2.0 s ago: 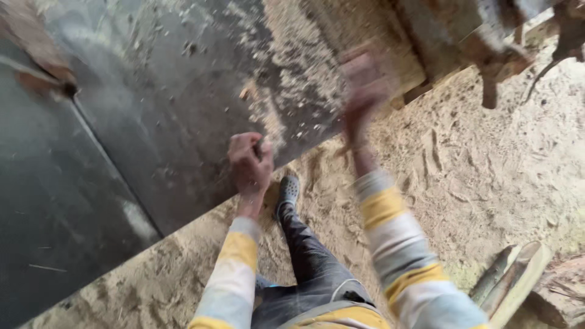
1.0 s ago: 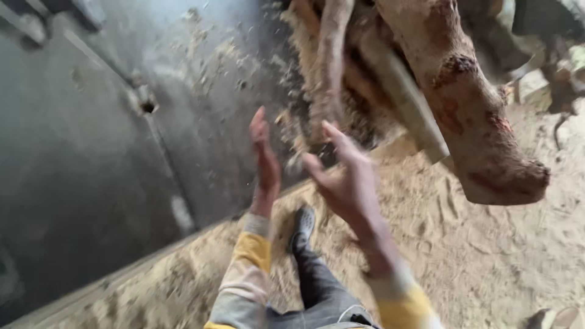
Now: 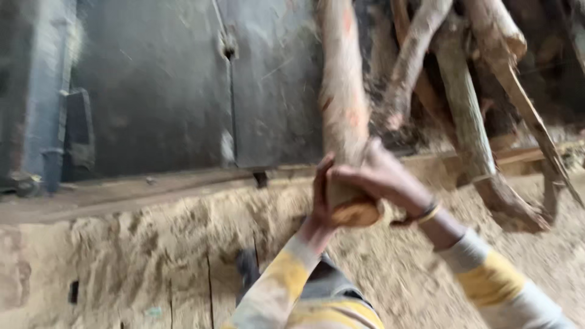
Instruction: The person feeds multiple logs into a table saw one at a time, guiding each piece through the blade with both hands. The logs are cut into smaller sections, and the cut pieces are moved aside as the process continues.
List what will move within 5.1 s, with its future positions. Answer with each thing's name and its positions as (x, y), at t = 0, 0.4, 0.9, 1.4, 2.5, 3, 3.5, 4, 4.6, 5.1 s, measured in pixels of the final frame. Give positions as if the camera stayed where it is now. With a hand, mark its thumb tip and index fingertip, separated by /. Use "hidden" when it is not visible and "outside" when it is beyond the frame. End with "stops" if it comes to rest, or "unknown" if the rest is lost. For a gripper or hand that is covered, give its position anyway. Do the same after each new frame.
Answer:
thick log with red marks: (346, 101) (243, 168) (229, 188) (230, 158) (207, 121) (205, 160) (251, 186) (268, 178) (270, 164) (269, 145)
left hand: (352, 168)/(375, 171) (221, 285)/(228, 246) outside/(178, 296) (195, 306)/(166, 270) (199, 210)/(188, 187) (223, 318)/(195, 271) outside/(270, 306) (301, 309)/(254, 264) (291, 279)/(257, 234) (291, 242)/(256, 203)
right hand: (337, 169)/(358, 160) (227, 237)/(220, 232) (199, 282)/(195, 276) (192, 253)/(192, 248) (184, 172)/(194, 173) (183, 279)/(237, 227) (253, 276)/(243, 263) (279, 262)/(280, 232) (258, 249)/(292, 201) (255, 214)/(291, 166)

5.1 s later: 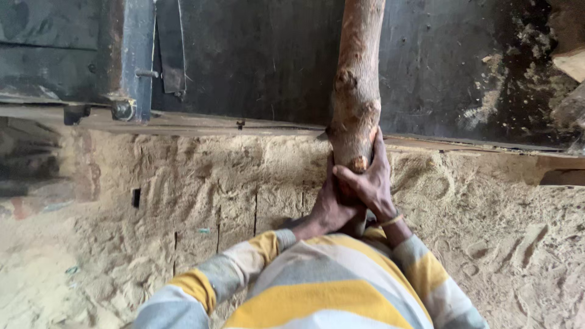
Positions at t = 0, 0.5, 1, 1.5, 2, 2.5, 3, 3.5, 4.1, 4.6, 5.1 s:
thick log with red marks: (356, 96) (359, 52) (350, 18) (338, 43) outside outside outside hidden hidden hidden hidden
knobby log with pointed end: hidden (580, 8) (580, 8) (580, 8) (580, 8) (542, 12) (401, 82) (341, 159) (346, 141) (347, 110) (349, 90)
long thin curved log: (571, 108) (571, 108) (571, 108) (571, 108) outside outside outside stops
left hand: (367, 203)/(334, 156) (363, 153)/(331, 107) (359, 95)/(336, 63) (359, 111)/(324, 72) (459, 70)/(443, 51) (554, 35)/(532, 47) (357, 177)/(356, 165) (313, 221)/(338, 220) (317, 184)/(349, 180) (325, 149)/(351, 145) (322, 142)/(345, 140)
right hand: (336, 167)/(383, 124) (338, 106)/(384, 66) (336, 50)/(375, 11) (515, 103)/outside (563, 122)/outside (545, 113)/outside (369, 157)/(409, 120) (328, 227)/(363, 185) (344, 180)/(365, 144) (356, 136)/(373, 109) (354, 130)/(370, 106)

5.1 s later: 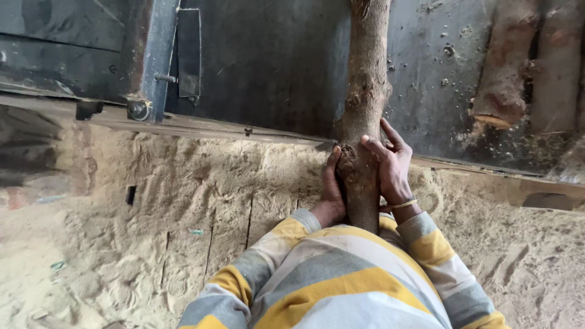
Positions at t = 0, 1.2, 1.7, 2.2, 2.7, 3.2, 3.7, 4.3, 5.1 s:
knobby log with pointed end: (366, 101) (369, 94) (375, 48) (370, 33) (368, 18) hidden hidden hidden hidden
reddish split log: (505, 64) (505, 64) (505, 64) (505, 64) (487, 47) (410, 120) (346, 165) (361, 95) (356, 19)
left hand: (335, 150)/(356, 150) (369, 143)/(379, 145) (374, 75)/(378, 96) (365, 38)/(372, 54) (354, 22)/(363, 33) (355, 230)/(360, 187) (319, 305)/(314, 257) (347, 198)/(333, 150) (352, 62)/(334, 28)
right hand: (366, 140)/(380, 118) (385, 135)/(393, 119) (399, 67)/(397, 57) (473, 53)/(477, 50) (454, 78)/(504, 41) (360, 215)/(402, 189) (321, 291)/(358, 255) (365, 165)/(371, 148) (450, 10)/outside

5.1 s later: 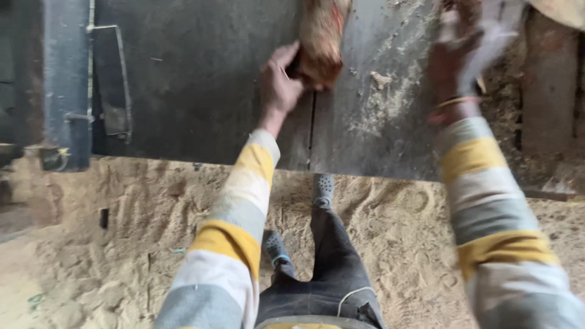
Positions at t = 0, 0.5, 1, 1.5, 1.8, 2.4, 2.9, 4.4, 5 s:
reddish split log: (323, 38) (325, 10) hidden hidden hidden hidden hidden hidden hidden
knobby brown split log: (462, 23) (423, 62) (323, 159) (321, 107) (320, 68) (321, 58) (334, 15) hidden hidden
knobby split log with pale cut face: (559, 11) (559, 11) (559, 11) (559, 11) (559, 11) (559, 11) (559, 11) (393, 144) (345, 179)
left hand: (322, 84)/(298, 42) (360, 168)/(332, 129) (320, 288)/(293, 244) (312, 218)/(293, 178) (320, 165)/(294, 126) (327, 154)/(317, 109) (340, 139)/(333, 93) (366, 258)/(342, 184) (299, 279)/(289, 256)
right hand: (443, 19)/outside (384, 104)/(441, 83) (300, 259)/(333, 228) (300, 188)/(333, 156) (303, 132)/(337, 98) (337, 129)/(344, 108) (348, 58)/(354, 36) (388, 204)/(371, 163) (314, 251)/(350, 220)

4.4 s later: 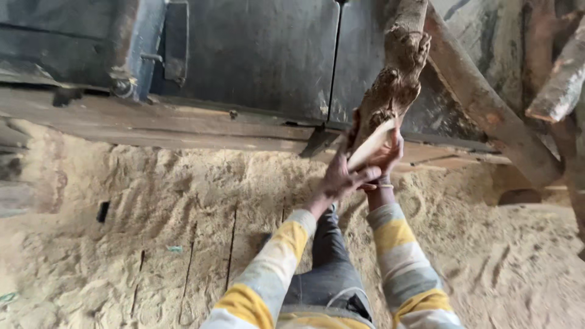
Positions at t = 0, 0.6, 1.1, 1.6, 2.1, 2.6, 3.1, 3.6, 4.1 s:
knobby split log with pale cut face: (393, 82) (355, 125) (327, 111) (334, 74) (330, 16) (307, 27) hidden hidden hidden
wide grey-brown split log: (484, 101) (484, 101) (484, 101) (484, 101) (451, 85) (385, 106) (326, 156) (321, 101) (325, 56)
left hand: (377, 175)/(352, 128) (310, 237)/(301, 214) (320, 219)/(295, 187) (330, 150)/(303, 120) (324, 55)/(304, 23) (371, 142)/(348, 111) (331, 272)/(299, 217) (326, 177)/(302, 133) (332, 110)/(307, 67)
right hand: (393, 128)/(375, 111) (330, 188)/(357, 174) (321, 158)/(346, 149) (379, 103)/(377, 106) (465, 117)/(483, 92) (364, 146)/(402, 105) (308, 229)/(336, 188) (304, 138)/(335, 101) (320, 71)/(339, 44)

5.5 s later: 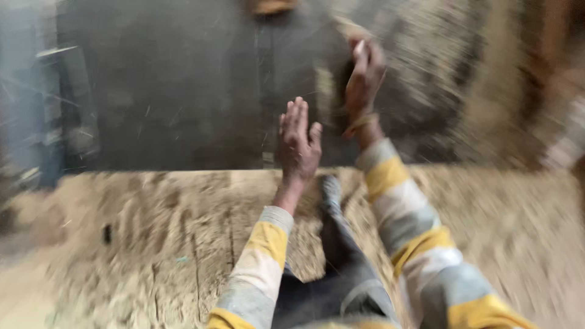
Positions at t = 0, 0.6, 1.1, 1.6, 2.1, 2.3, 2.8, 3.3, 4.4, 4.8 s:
long thin curved log: (562, 137) (485, 90) (496, 87) (506, 91) (486, 120) (490, 117) (419, 132) (325, 221) (333, 180) (324, 179)
left hand: (322, 121)/(305, 97) (471, 143)/(451, 151) (431, 227)/(416, 201) (460, 238)/(422, 193) (446, 275)/(433, 243) (447, 267)/(445, 250) (341, 289)/(331, 251) outside/(252, 323) (334, 321)/(327, 304) (329, 288)/(323, 275)
right hand: (364, 52)/(353, 47) (517, 172)/(467, 155) (431, 164)/(422, 154) (434, 174)/(432, 169) (425, 217)/(432, 215) (427, 219)/(433, 210) (340, 225)/(345, 194) (267, 299)/(267, 295) (303, 277)/(307, 267) (304, 234)/(303, 232)

